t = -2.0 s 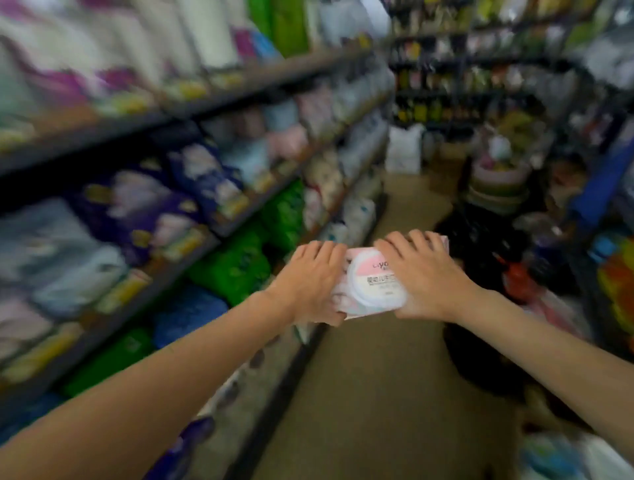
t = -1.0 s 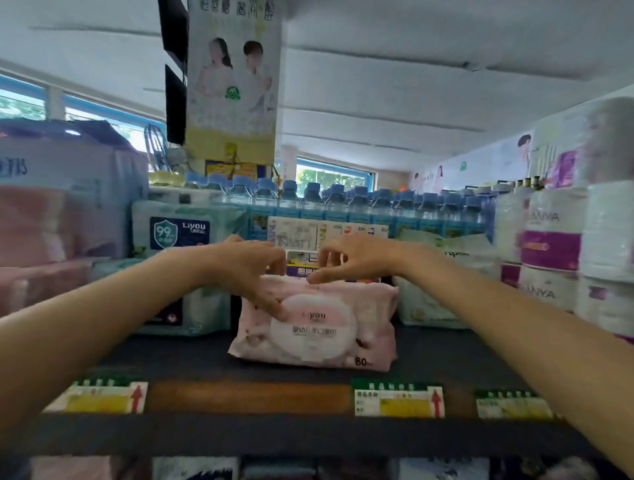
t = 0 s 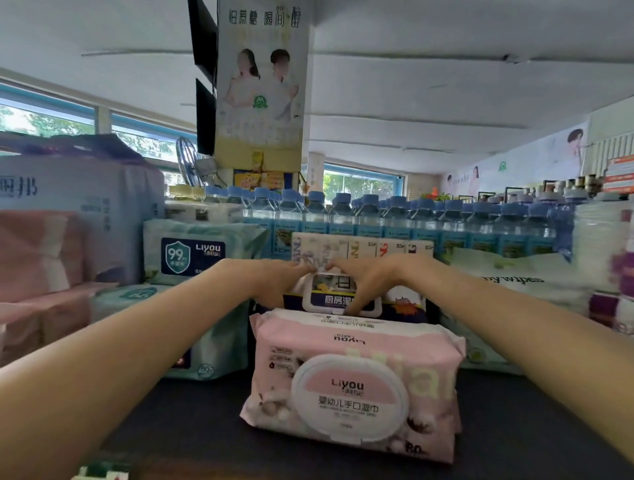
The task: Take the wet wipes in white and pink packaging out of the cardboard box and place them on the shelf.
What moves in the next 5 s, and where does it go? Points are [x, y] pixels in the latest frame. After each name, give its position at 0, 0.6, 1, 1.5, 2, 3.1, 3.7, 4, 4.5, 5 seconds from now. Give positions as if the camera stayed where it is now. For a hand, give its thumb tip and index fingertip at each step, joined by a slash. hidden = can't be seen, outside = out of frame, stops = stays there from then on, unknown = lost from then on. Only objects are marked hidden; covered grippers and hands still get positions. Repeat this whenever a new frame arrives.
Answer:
pink wet wipes pack: [353, 386] [354, 384] [325, 340] [327, 331] [332, 329] stops
navy and white wipes pack: [342, 295] [354, 276] [369, 186] [350, 250] [341, 256] hidden hidden hidden hidden hidden
left hand: [295, 315]/[320, 264] [355, 381]/[353, 311] [333, 350]/[340, 295] [307, 313]/[308, 289] [315, 275]/[307, 278] unknown
right hand: [338, 313]/[323, 265] [354, 298]/[323, 223] [365, 229]/[349, 130] [357, 295]/[338, 214] [339, 289]/[312, 216] unknown

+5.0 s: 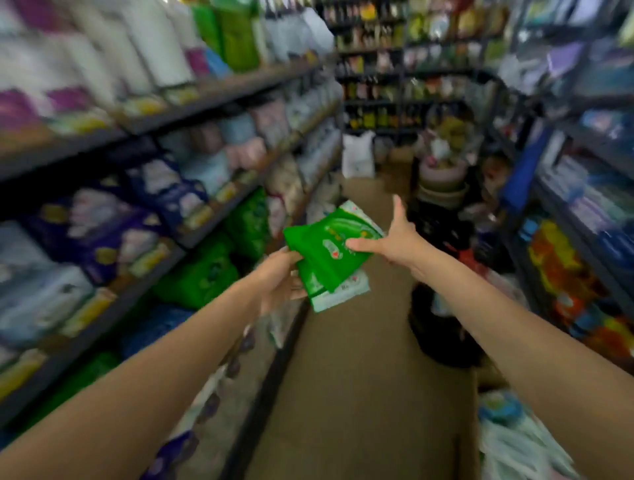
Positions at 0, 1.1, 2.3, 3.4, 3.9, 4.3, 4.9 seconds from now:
green wet wipes pack: [335, 244] outside outside outside stops
left hand: [307, 255]/[319, 252] outside outside outside [186, 170]/[191, 140] [487, 375]/[501, 354] outside
right hand: [344, 241]/[390, 193] outside outside outside [236, 186]/[235, 169] [632, 472]/[618, 455] outside

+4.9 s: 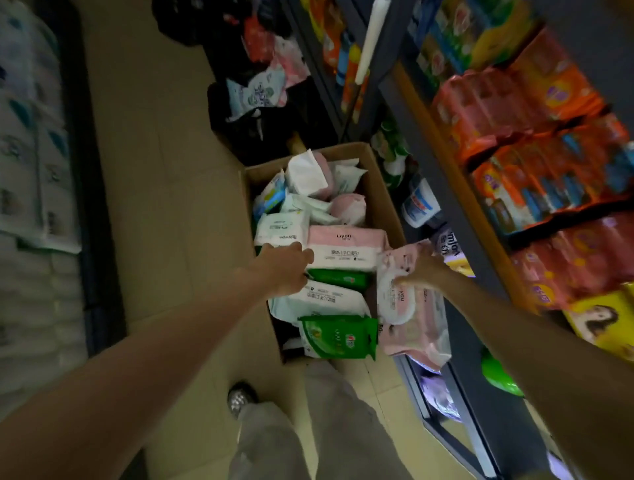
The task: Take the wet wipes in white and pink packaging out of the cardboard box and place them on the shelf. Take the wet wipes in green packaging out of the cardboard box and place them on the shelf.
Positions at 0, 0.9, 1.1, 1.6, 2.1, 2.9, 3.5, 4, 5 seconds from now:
pink wet wipes pack: [411, 302] [403, 268] [324, 214] hidden hidden hidden hidden hidden hidden
left hand: [303, 269]/[312, 254] [311, 258]/[319, 228] [270, 230]/[264, 204] unknown
right hand: [391, 281]/[432, 242] [374, 254]/[388, 201] [300, 196]/[316, 123] unknown

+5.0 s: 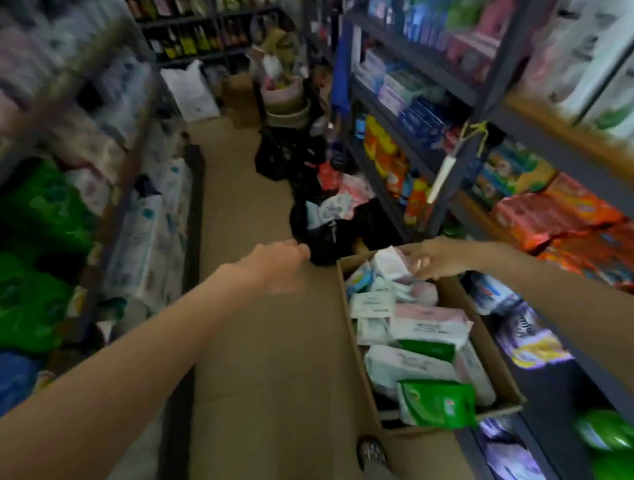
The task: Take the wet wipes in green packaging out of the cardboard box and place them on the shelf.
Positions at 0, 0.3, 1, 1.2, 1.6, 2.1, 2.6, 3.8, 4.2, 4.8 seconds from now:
pink wet wipes pack: [430, 327] [430, 327] [429, 326] [426, 325] [442, 302] [334, 135] hidden hidden hidden hidden
left hand: [301, 273]/[303, 253] [395, 314]/[393, 303] [402, 319]/[396, 311] [395, 314]/[390, 307] [399, 294]/[388, 285] [347, 121]/[329, 131] unknown
right hand: [411, 274]/[412, 276] [448, 316]/[437, 297] [423, 340]/[406, 296] [421, 339]/[405, 296] [441, 317]/[437, 279] [319, 166]/[349, 100] unknown

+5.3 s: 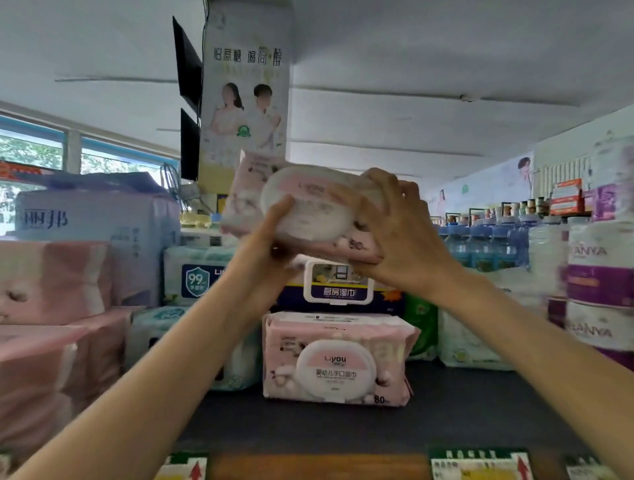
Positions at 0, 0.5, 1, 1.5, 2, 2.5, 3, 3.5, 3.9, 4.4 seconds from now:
navy and white wipes pack: [339, 285] [339, 285] [339, 285] [365, 293] [355, 273] [350, 252] [427, 191] [395, 196] [351, 199] [336, 221]
pink wet wipes pack: [309, 210] [335, 295] [341, 295] [328, 256] [298, 251] [267, 211] [301, 201] [340, 280] [338, 283] [339, 285]
left hand: [303, 208]/[309, 215] [333, 302]/[319, 250] [347, 336]/[360, 248] [339, 238]/[315, 191] [308, 216]/[271, 175] [278, 199]/[230, 148] [333, 223]/[310, 183] [352, 304]/[355, 267] [342, 297]/[355, 265] [323, 287]/[337, 266]
right hand: [335, 256]/[331, 178] [373, 287]/[355, 263] [391, 257]/[390, 209] [387, 318]/[368, 253] [371, 293]/[331, 247] [326, 282]/[321, 214] [388, 214]/[402, 143] [374, 238]/[376, 164] [341, 245]/[328, 178] [325, 247]/[304, 201]

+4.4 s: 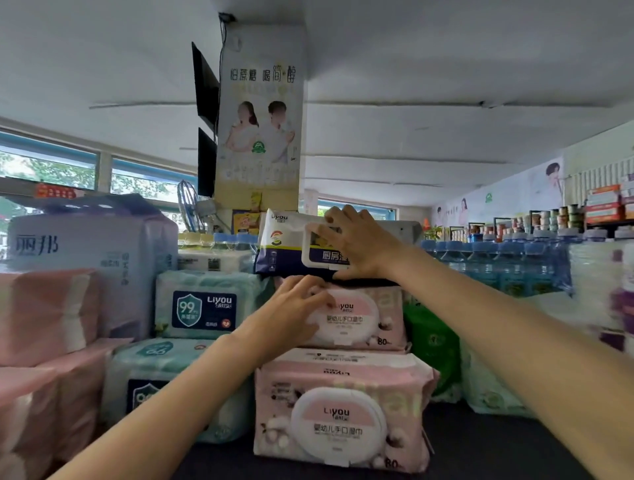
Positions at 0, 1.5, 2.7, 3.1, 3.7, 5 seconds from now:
navy and white wipes pack: [337, 245] hidden hidden hidden hidden [317, 255]
pink wet wipes pack: [345, 317] hidden hidden hidden hidden [328, 326]

